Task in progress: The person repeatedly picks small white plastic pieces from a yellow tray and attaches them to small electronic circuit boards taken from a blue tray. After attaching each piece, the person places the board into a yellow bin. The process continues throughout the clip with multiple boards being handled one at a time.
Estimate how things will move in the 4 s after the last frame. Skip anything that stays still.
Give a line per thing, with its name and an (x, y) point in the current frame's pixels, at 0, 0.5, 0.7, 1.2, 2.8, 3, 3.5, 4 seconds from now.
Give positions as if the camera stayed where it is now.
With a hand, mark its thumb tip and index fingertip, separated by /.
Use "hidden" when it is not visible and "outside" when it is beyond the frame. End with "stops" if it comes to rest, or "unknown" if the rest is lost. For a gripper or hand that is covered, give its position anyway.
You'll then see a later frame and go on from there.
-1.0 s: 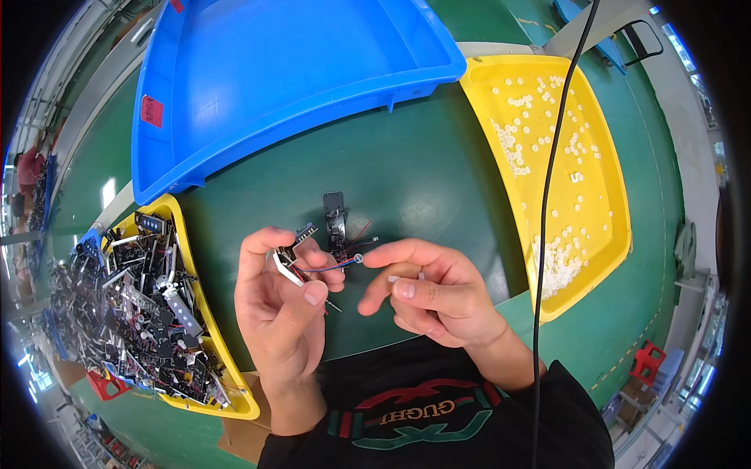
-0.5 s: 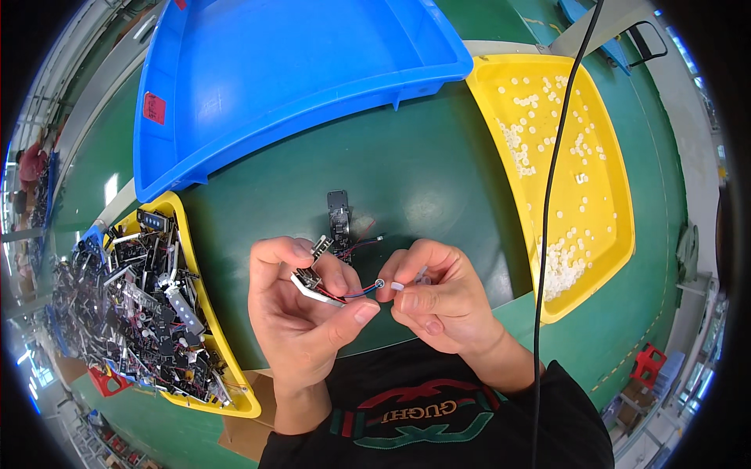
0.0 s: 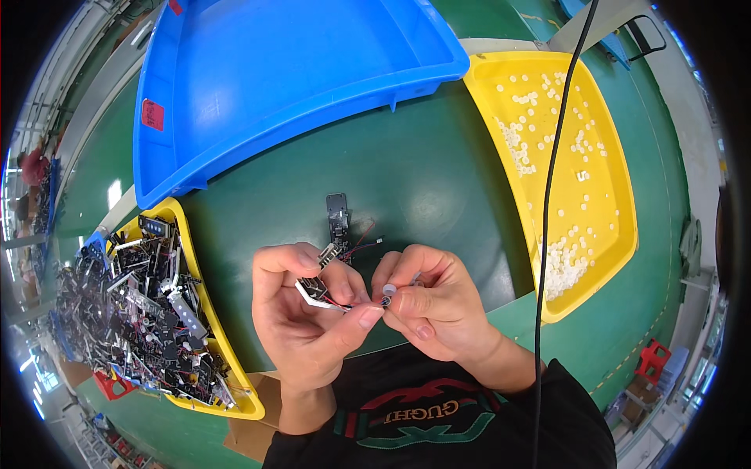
wired circuit board with white display: (315, 286) (304, 303) (313, 300) (226, 387) hidden hidden hidden hidden
wired circuit board with white display: (338, 225) (338, 225) (338, 225) (338, 225) (358, 225) (376, 265) (384, 301) (379, 297)
small white plastic cap: (388, 290) (382, 300) (385, 311) hidden hidden hidden hidden hidden
small white plastic cap: hidden hidden hidden hidden hidden (412, 277) (406, 281) (399, 289)
left hand: (380, 314)/(311, 265) (379, 306)/(287, 279) (388, 313)/(306, 280) (273, 367)/(207, 368) (371, 258)/(367, 245) (368, 267)/(367, 248) (384, 309)/(377, 291) (389, 309)/(381, 296)
right hand: (400, 298)/(398, 286) (392, 318)/(389, 300) (391, 330)/(390, 312) (444, 222)/(439, 263) (433, 271)/(408, 255) (421, 275)/(400, 261) (412, 292)/(412, 278) (405, 296)/(404, 280)

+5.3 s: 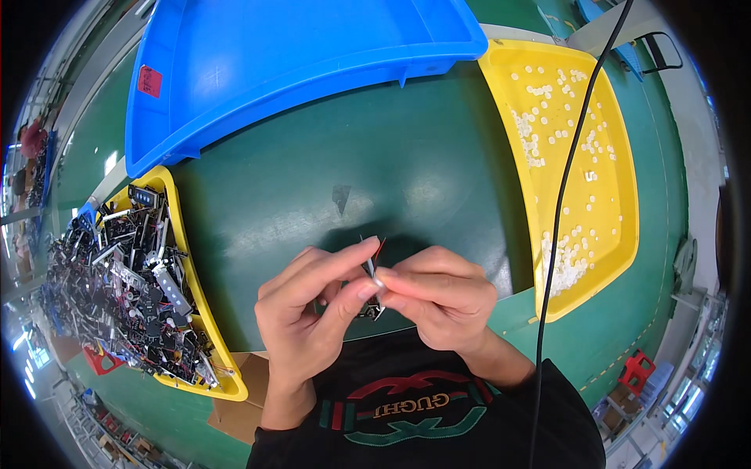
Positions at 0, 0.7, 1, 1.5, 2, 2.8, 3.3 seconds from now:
wired circuit board with white display: (371, 287) (93, 411) hidden hidden hidden hidden hidden
left hand: (374, 283)/(371, 254) (67, 419)/(60, 402) (52, 312)/(51, 301) (69, 324)/(52, 307) (371, 322)/(382, 317) (388, 301)/(382, 297) (289, 429)/(289, 442)
right hand: (380, 301)/(380, 277) (421, 260)/(405, 254) (409, 260)/(396, 257) (430, 248)/(405, 261) (584, 189)/(579, 201) (544, 168)/(567, 125) (620, 183)/(629, 118)

